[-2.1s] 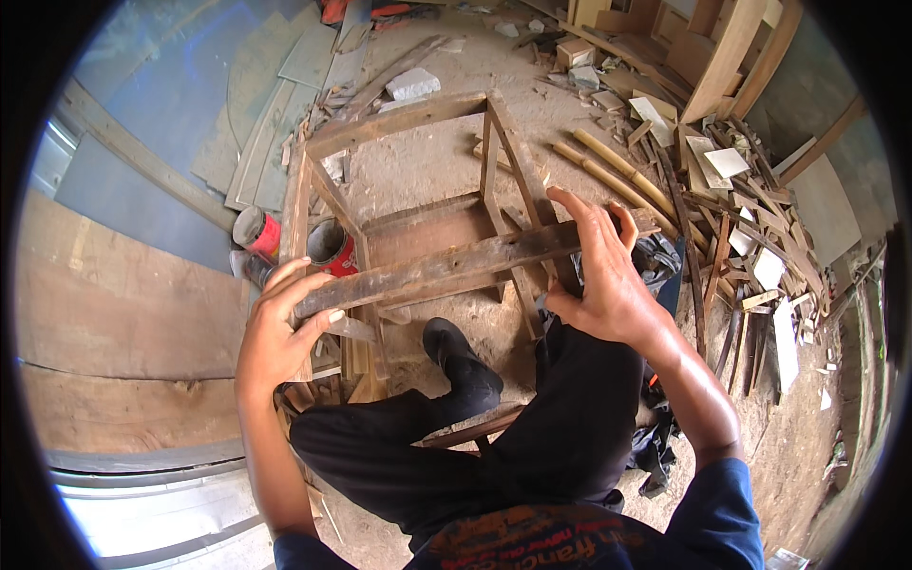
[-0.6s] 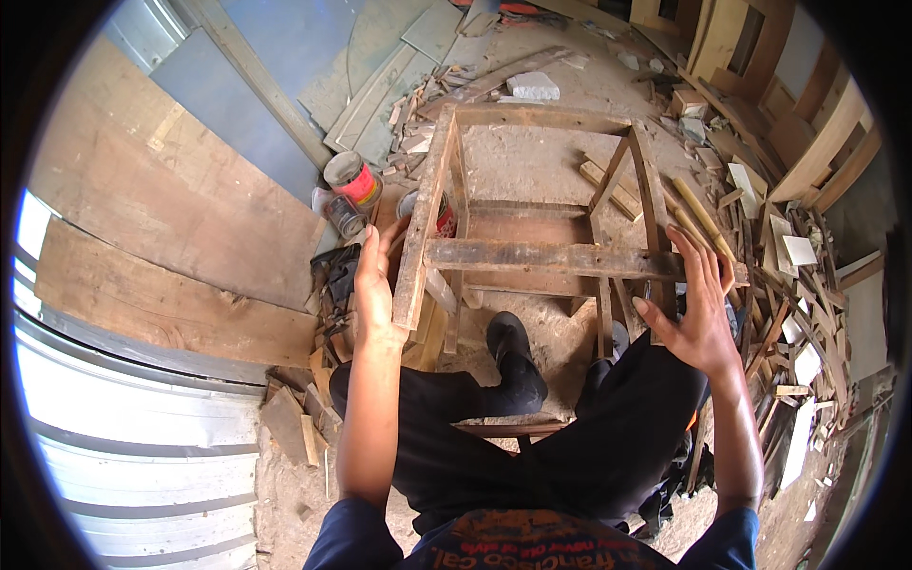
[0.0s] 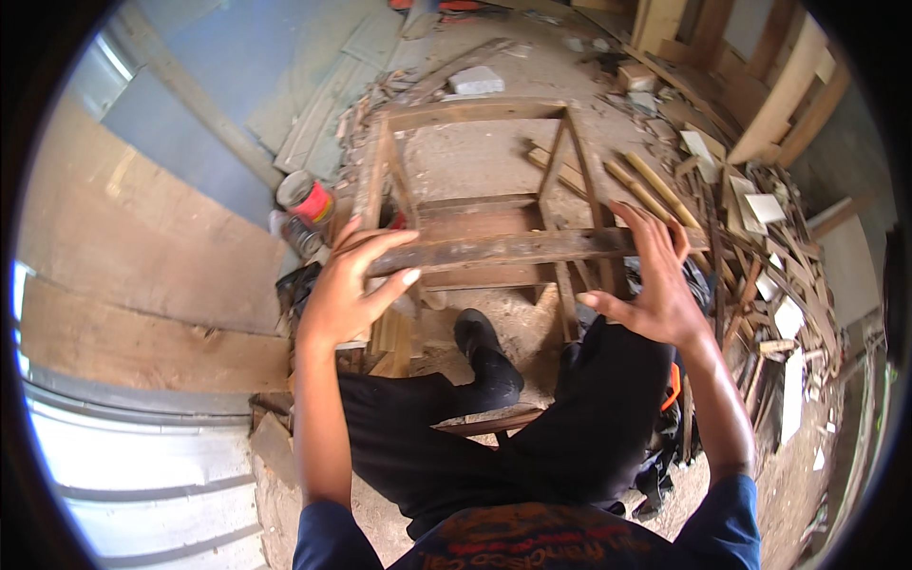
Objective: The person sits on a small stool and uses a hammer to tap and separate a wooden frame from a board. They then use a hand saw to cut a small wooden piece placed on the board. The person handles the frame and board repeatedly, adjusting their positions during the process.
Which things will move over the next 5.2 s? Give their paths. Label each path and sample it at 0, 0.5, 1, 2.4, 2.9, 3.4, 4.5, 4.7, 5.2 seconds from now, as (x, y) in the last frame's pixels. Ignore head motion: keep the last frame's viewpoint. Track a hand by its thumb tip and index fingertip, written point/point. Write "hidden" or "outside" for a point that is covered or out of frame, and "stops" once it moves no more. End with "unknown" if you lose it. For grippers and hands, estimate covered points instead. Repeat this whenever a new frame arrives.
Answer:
dark wooden slat: (530, 247) (546, 249) (552, 247) (525, 254) (582, 252) (558, 309) (613, 303) (565, 284) (567, 239)
left hand: (414, 274)/(414, 236) (411, 275)/(411, 246) (406, 275)/(405, 246) (354, 284)/(370, 246) (348, 288)/(362, 252) (365, 327)/(370, 309) (307, 323)/(331, 284) (325, 253)/(379, 235) (347, 232)/(402, 232)
right hand: (594, 300)/(622, 205) (623, 298)/(627, 204) (623, 293)/(637, 213) (642, 284)/(644, 230) (632, 291)/(677, 246) (573, 365)/(587, 340) (584, 311)/(583, 295) (636, 264)/(620, 255) (620, 219)/(631, 211)

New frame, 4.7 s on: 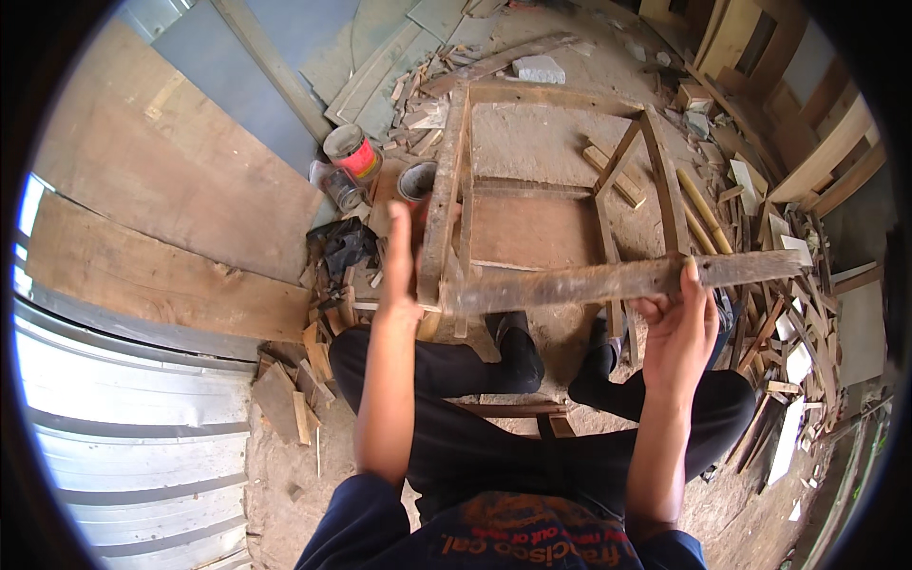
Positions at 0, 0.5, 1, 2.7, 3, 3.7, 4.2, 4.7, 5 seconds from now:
wooden frame with legs: (550, 192) (553, 187) (543, 178) (571, 190) (571, 184) (569, 186) (559, 182) (575, 180) (563, 179)
dark wooden slat: (627, 279) (631, 237) (630, 227) (620, 212) (619, 209) (620, 208) (613, 212) (624, 207) (609, 207)
left hand: (388, 205)/(441, 198) (414, 187)/(469, 199) (438, 179)/(469, 195) (475, 246)/(472, 205) (475, 241)/(472, 200) (475, 243)/(474, 201) (473, 250)/(469, 208) (497, 232)/(488, 166) (446, 156)/(436, 168)
right hand: (697, 273)/(681, 261) (687, 228)/(693, 223) (681, 215)/(683, 211) (683, 252)/(719, 195) (674, 248)/(692, 190) (683, 250)/(694, 190) (683, 251)/(693, 195) (676, 246)/(689, 190) (677, 246)/(688, 190)

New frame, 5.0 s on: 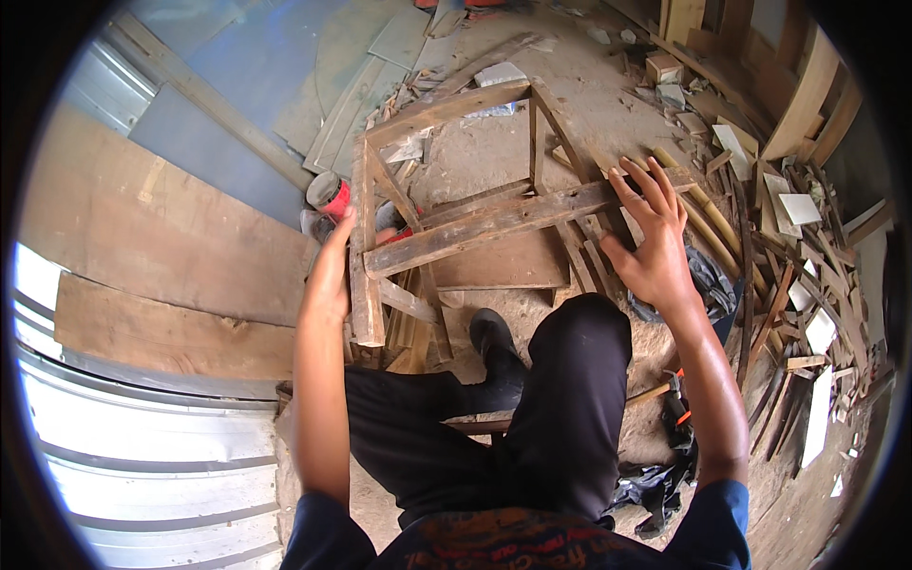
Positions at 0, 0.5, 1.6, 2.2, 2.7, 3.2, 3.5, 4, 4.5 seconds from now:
wooden frame with legs: (470, 199) (470, 202) (439, 88) outside outside (423, 110) (470, 182) (470, 176) (463, 176)
dark wooden slat: (527, 215) (532, 214) (525, 176) (448, 46) (432, 47) (494, 139) (523, 196) (522, 185) (524, 186)
left hand: (356, 206)/(367, 212) (354, 202)/(357, 188) (331, 195)/(309, 158) (218, 126)/(197, 83) (213, 139)/(193, 95) (322, 157)/(322, 137) (391, 193)/(392, 185) (396, 185)/(398, 183) (536, 177)/(518, 143)
right hand: (615, 240)/(616, 174) (618, 239)/(619, 172) (627, 206)/(643, 131) unknown

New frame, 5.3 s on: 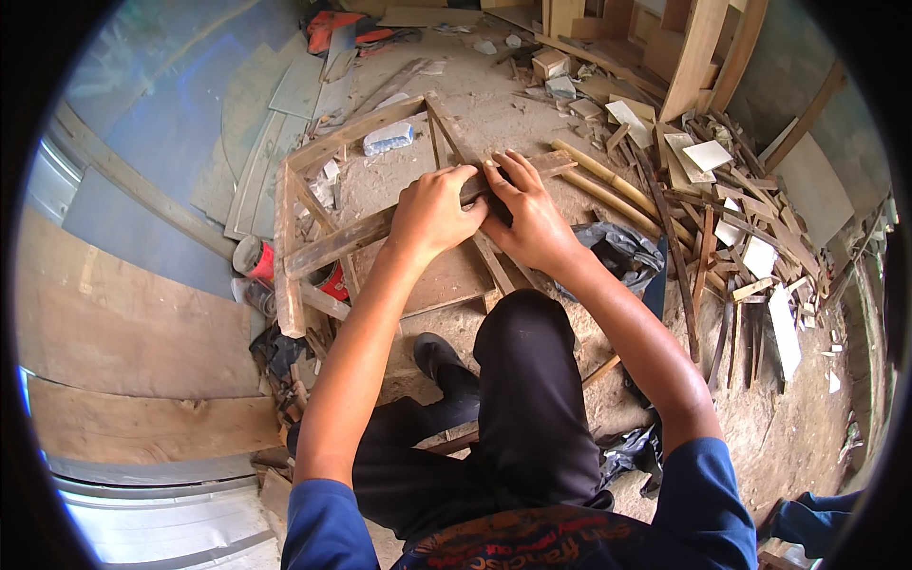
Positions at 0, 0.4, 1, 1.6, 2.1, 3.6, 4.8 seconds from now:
wooden frame with legs: (382, 207) (383, 205) (387, 202) (389, 202) (392, 205) (431, 96) (539, 155)
dark wooden slat: (430, 205) (433, 206) (435, 206) (438, 205) (426, 197) (280, 288) (477, 278)
left hand: (483, 201)/(474, 170) (481, 201)/(471, 168) (480, 202)/(470, 171) (482, 202)/(472, 171) (474, 190)/(466, 161) (287, 307)/(286, 291) (461, 299)/(462, 284)
right hand: (493, 216)/(490, 165) (488, 214)/(489, 164) (492, 219)/(491, 164) (494, 227)/(496, 165) (578, 281)/(594, 255) (505, 99)/(515, 85) (622, 362)/(634, 351)

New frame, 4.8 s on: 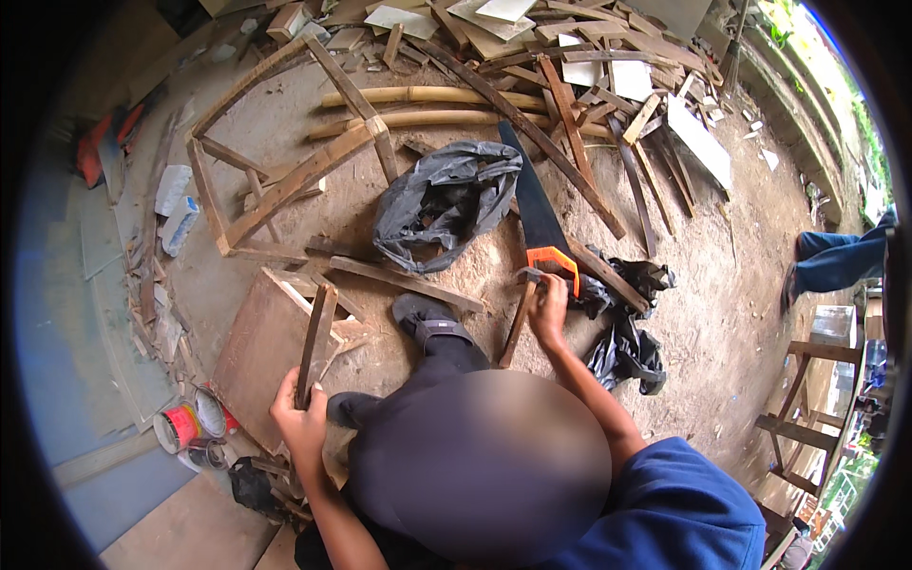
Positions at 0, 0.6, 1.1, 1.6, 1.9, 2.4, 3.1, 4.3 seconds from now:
dark wooden slat: (314, 349) (310, 403) (304, 435) (299, 454) (292, 450) (288, 440) (301, 388) (290, 379)
hand saw with orange handle: (539, 221) (552, 226) (605, 174) (356, 446) (337, 495) (342, 488) (326, 426) (348, 451)
hammer with wooden handle: (519, 316) hidden hidden hidden hidden (490, 297) stops
left hand: (316, 386)/(306, 367) (308, 429)/(321, 416) (310, 453)/(324, 440) (306, 472)/(310, 452) (298, 464)/(304, 452) (292, 449)/(300, 443) (317, 372)/(307, 354) (305, 363)/(293, 352)
right hand: (537, 288)/(542, 269) (564, 285)/(566, 265) (649, 236)/(647, 249) (518, 480)/(521, 470) (494, 502)/(489, 505) (496, 497)/(493, 495) (479, 491)/(476, 453) (454, 450)/(466, 447)

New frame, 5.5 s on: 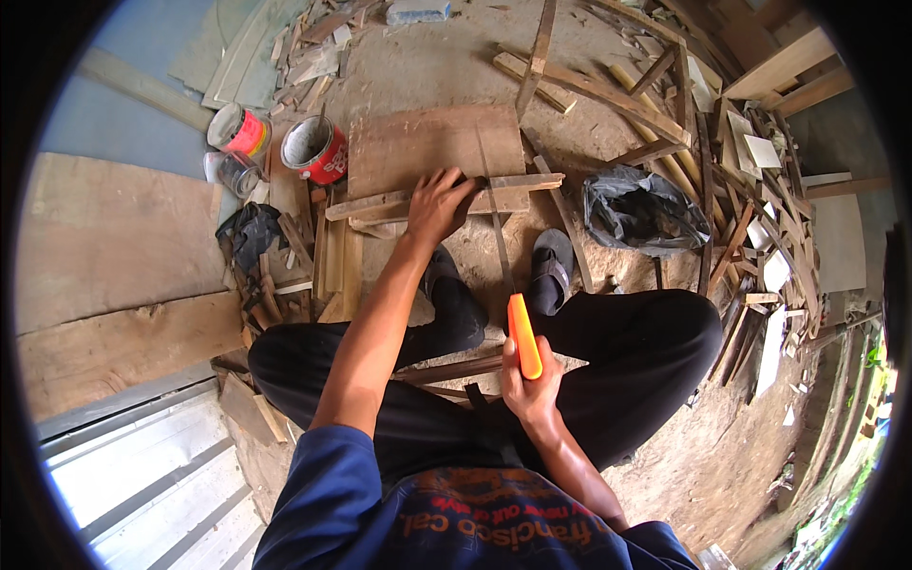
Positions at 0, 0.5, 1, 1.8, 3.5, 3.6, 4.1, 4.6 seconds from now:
hand saw with orange handle: (504, 264) (502, 246) (503, 239) (507, 256) (510, 262) (506, 244) (506, 250) (510, 257)
right hand: (503, 342)/(517, 349) (504, 332)/(517, 345) (511, 325)/(520, 342) (517, 341)/(522, 353) (518, 352)/(526, 361) (515, 333)/(525, 350) (516, 337)/(522, 351) (519, 344)/(523, 354)

